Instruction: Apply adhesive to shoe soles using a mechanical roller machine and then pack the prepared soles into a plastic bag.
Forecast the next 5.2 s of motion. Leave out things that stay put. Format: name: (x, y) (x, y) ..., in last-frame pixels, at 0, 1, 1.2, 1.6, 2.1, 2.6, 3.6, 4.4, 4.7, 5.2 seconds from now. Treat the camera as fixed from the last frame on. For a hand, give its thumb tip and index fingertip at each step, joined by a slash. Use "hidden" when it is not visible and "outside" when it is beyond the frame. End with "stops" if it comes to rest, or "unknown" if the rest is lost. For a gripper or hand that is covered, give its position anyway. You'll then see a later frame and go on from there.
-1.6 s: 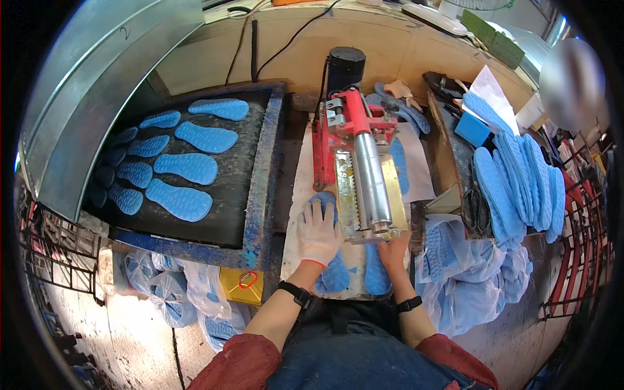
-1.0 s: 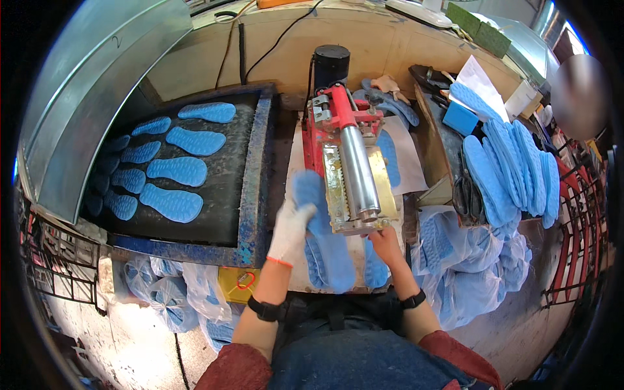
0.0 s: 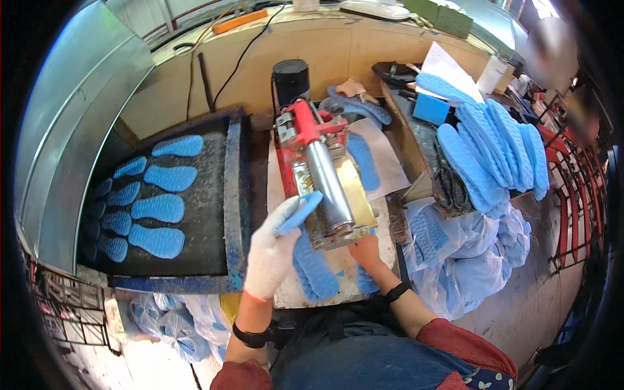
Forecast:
blue shoe sole: (298, 214) (301, 193) (309, 207) (280, 251) (304, 272) (405, 191) (297, 245) (212, 234) (199, 235) (199, 235)
blue shoe sole: (316, 263) (316, 263) (316, 263) (316, 263) (316, 263) (316, 263) hidden (388, 217) (342, 175) (307, 205)
left hand: (288, 227)/(289, 201) (291, 205)/(298, 182) (290, 216)/(306, 198) (263, 260)/(270, 222) (288, 277)/(277, 230) (263, 253)/(248, 208) (269, 242)/(295, 234) (182, 239)/(170, 234) (269, 189)/(257, 158) (276, 209)/(278, 189)
right hand: (349, 239)/(354, 239) (348, 243)/(355, 245) (349, 242)/(355, 244) (342, 255)/(339, 253) (333, 288)/(315, 263) (425, 196)/(417, 178) (328, 255)/(334, 243) (391, 225)/(389, 206) (383, 180)/(368, 163) (372, 233)/(382, 215)

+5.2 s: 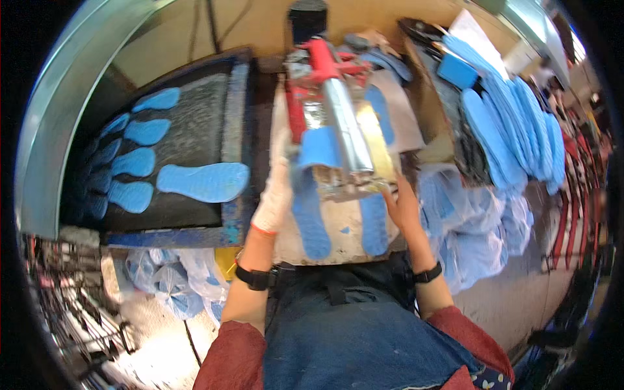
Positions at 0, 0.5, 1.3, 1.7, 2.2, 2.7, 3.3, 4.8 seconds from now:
blue shoe sole: (317, 151) (253, 190) (190, 142) stops
blue shoe sole: (373, 222) (362, 223) (382, 119) (367, 129) (294, 234) (203, 99) (206, 104) (206, 104)
blue shoe sole: (309, 214) (309, 214) (309, 214) (309, 214) (309, 214) (336, 208) (354, 106) (201, 77)
left hand: (281, 153)/(285, 132) (192, 174)/(221, 155) (202, 102)/(202, 83) (289, 128)/(295, 102) (254, 199)/(294, 188) (180, 99)/(194, 87) (277, 89)/(275, 58) (206, 52)/(203, 50)
right hand: (382, 191)/(394, 173) (374, 201)/(383, 185) (410, 142)/(401, 124) (413, 174)/(415, 162) (314, 212)/(316, 205) (366, 202)/(367, 192) (391, 142)/(384, 119) (365, 202)/(364, 192)

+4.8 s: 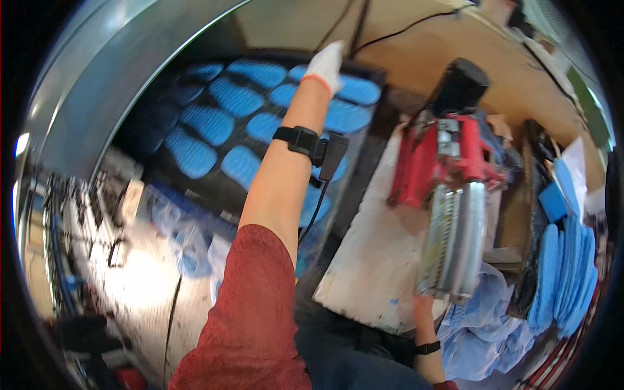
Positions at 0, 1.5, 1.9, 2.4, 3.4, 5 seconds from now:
translucent plastic bag of soles: (219, 261) (228, 247) (225, 240) (229, 245) (212, 282) (230, 275)
left hand: (351, 56)/(344, 50) (192, 269)/(192, 264) (229, 251)/(230, 250) (214, 268)/(211, 266) (225, 275)/(226, 268) (226, 274)/(230, 265)
right hand: (418, 276)/(423, 267) (245, 246)/(246, 240) (243, 234)/(246, 234) (243, 211)/(244, 212) (219, 242)/(218, 247) (205, 236)/(206, 243)

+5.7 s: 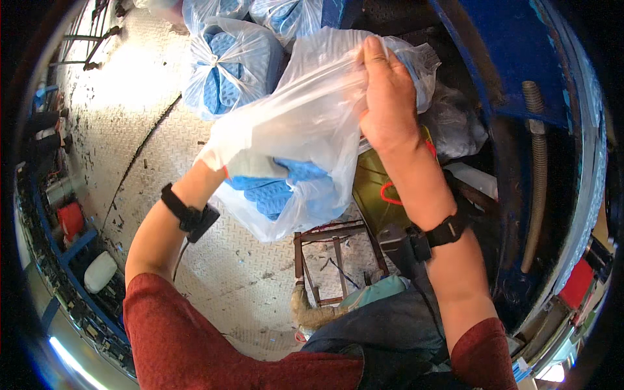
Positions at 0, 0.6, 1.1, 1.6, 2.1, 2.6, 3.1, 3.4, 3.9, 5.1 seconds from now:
translucent plastic bag of soles: (293, 146) (299, 150) (307, 138) (309, 140) (312, 130) (314, 128) (314, 128) (314, 128) (314, 128) (301, 133)
stack of blue shoe soles: (278, 172) (292, 173) (287, 177) (189, 173) (259, 227) (254, 256) (492, 347) (482, 315) (515, 318) (504, 324)
left hand: (283, 162)/(300, 121) (278, 180)/(297, 143) (274, 174)/(310, 168) (129, 203)/(156, 152) (225, 241)/(241, 207) (252, 298)/(281, 218) (498, 376)/(528, 329) (515, 340)/(529, 310) (503, 345)/(519, 335) (249, 174)/(245, 162)
right hand: (368, 40)/(348, 58) (394, 42)/(377, 51) (393, 44)/(378, 49) (432, 37)/(417, 32) (411, 73)/(401, 76) (436, 315)/(445, 256) (480, 376)/(501, 342) (490, 327)/(488, 302) (499, 298)/(511, 294) (355, 139)/(360, 137)

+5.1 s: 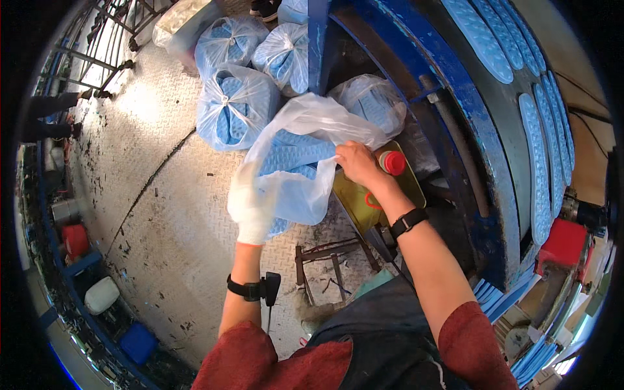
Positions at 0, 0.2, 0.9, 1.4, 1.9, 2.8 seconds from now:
translucent plastic bag of soles: (297, 156) (295, 161) (301, 312) outside outside (437, 381)
left hand: (258, 183)/(255, 173) (275, 196)/(275, 184) (154, 373)/(147, 359) outside outside outside
right hand: (339, 156)/(343, 154) (344, 162)/(346, 160) outside unknown

